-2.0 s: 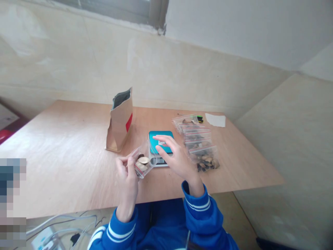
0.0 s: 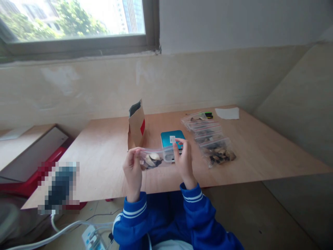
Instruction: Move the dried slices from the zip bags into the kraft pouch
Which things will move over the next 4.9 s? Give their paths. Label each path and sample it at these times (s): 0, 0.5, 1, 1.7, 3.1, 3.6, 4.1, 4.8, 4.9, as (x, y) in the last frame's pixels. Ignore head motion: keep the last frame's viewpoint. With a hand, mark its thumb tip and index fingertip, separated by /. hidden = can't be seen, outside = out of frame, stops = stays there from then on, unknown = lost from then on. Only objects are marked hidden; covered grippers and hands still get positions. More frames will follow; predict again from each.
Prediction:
clear zip bag with red seal: (155, 158) (160, 162) (162, 165) (162, 169) (160, 168) (157, 164) (162, 164) (160, 164) (159, 164)
large pale dried slice with dark rim: (153, 158) (161, 162) (163, 165) hidden (161, 168) (156, 165) (165, 165) (161, 165) (158, 164)
left hand: (139, 150)/(143, 152) (155, 157)/(153, 154) (157, 155)/(157, 155) (159, 159)/(159, 160) (148, 156)/(148, 158) (147, 155)/(147, 157) (159, 157)/(157, 160) (150, 155)/(150, 158) (149, 154)/(149, 158)
right hand: (175, 144)/(173, 142) (164, 152)/(162, 157) (161, 154)/(160, 152) (161, 155)/(161, 157) (166, 154)/(163, 162) (160, 158)/(160, 158) (164, 153)/(163, 160) (163, 155)/(163, 160) (161, 158)/(162, 159)

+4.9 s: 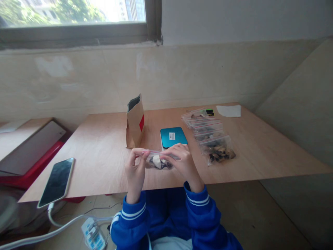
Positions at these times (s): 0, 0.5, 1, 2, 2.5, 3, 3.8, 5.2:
clear zip bag with red seal: (157, 160) (159, 162) (159, 160) (160, 162) (158, 162) (156, 160) (157, 158) (225, 161)
large pale dried slice with dark rim: (157, 161) (159, 162) (160, 159) (159, 162) (159, 162) (153, 160) (155, 159) (228, 163)
left hand: (148, 151)/(147, 155) (147, 153)/(147, 156) (154, 152)/(153, 155) (155, 155)/(156, 155) (152, 156)/(151, 156) (146, 154)/(145, 154) (142, 152)/(142, 153) (142, 150)/(142, 150)
right hand: (160, 155)/(160, 156) (170, 149)/(167, 156) (161, 151)/(160, 151) (164, 150)/(164, 158) (170, 151)/(167, 158) (171, 152)/(167, 154) (176, 147)/(174, 150) (242, 142)/(241, 145)

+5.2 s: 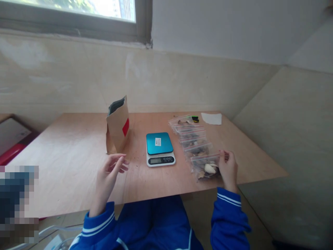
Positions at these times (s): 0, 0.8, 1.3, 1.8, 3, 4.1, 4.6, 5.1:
clear zip bag with red seal: (207, 167) (196, 157) (195, 157) (195, 157) (194, 158) (133, 159) (154, 160) (153, 155)
large pale dried slice with dark rim: (210, 169) (200, 161) (195, 156) (195, 157) (194, 158) hidden (150, 162) (152, 160)
left hand: (124, 158)/(124, 157) (107, 158)/(107, 155) (106, 160)/(109, 159) (110, 152)/(101, 145) (107, 156)/(107, 154) (139, 159)/(136, 168) (142, 162)/(138, 176) (139, 157)/(149, 153)
right hand: (221, 150)/(220, 152) (198, 149)/(207, 150) (193, 159)/(200, 151) (192, 160)/(199, 152) (196, 160)/(201, 154) (138, 169)/(139, 165) (169, 148)/(172, 152) (169, 145)/(170, 145)

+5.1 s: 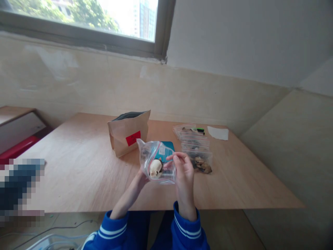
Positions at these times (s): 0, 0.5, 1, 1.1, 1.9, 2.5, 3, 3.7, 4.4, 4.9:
clear zip bag with red seal: (158, 163) (153, 163) (152, 166) (150, 165) (142, 162) (135, 161) (130, 158) (128, 158) (124, 158) (127, 159)
large pale dried slice with dark rim: (156, 168) (150, 174) (147, 179) (149, 176) (146, 117) (135, 120) hidden hidden hidden hidden
left hand: (143, 163)/(153, 160) (141, 160)/(150, 162) (143, 161)/(147, 162) (140, 161)/(146, 161) (131, 162)/(138, 155) (126, 162)/(133, 156) (121, 162)/(129, 156) (118, 161)/(126, 154) (119, 163)/(127, 157) unknown
right hand: (174, 155)/(175, 155) (155, 170)/(154, 166) (148, 179)/(148, 170) (147, 181)/(149, 169) (143, 121)/(151, 110) (132, 124)/(135, 115) (130, 124)/(128, 125) (125, 126)/(126, 128) (119, 172)/(116, 159) (127, 169)/(121, 170)

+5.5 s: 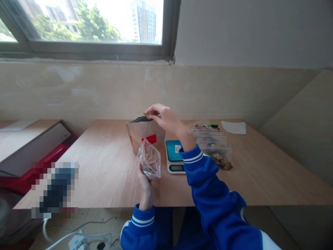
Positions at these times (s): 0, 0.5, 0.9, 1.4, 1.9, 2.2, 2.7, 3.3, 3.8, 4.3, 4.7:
clear zip bag with red seal: (149, 160) (149, 160) (146, 157) (150, 161) (150, 162) (151, 162) (151, 161) (136, 161) (134, 163) (134, 163) (137, 161)
bunch of dark dried slices: hidden hidden hidden (153, 170) (153, 160) (157, 117) (154, 116) hidden hidden hidden hidden
small dark dried slice: hidden hidden hidden hidden hidden hidden hidden (148, 153) (146, 150) (141, 150) hidden
left hand: (140, 162)/(148, 157) (140, 161)/(148, 157) (140, 160)/(146, 154) (139, 160)/(148, 156) (140, 159)/(150, 156) (140, 160)/(153, 159) (140, 161)/(155, 162) (127, 165)/(134, 157) (124, 166)/(131, 158) (125, 166)/(131, 158) (127, 164)/(135, 157)
right hand: (151, 115)/(146, 115) (155, 134)/(148, 137) (148, 164)/(145, 170) (150, 174)/(145, 176) (153, 166)/(148, 164) (156, 122)/(152, 117) (152, 117)/(147, 116) (150, 117)/(150, 118) (149, 154)/(146, 153) (142, 149)/(138, 151) (154, 117)/(146, 114)

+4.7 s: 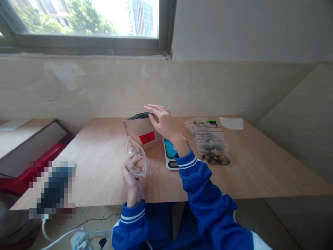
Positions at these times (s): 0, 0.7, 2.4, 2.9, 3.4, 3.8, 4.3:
clear zip bag with red seal: (135, 158) (139, 156) (128, 157) (134, 156) (133, 159) (117, 166) (117, 166)
left hand: (126, 162)/(133, 154) (124, 159)/(131, 150) (114, 159)/(121, 152) (118, 158)/(127, 153) (116, 159)/(125, 155) (102, 165)/(111, 164) (107, 165)/(103, 161)
right hand: (151, 114)/(143, 111) (137, 169)/(133, 173) (146, 127)/(138, 129) unknown

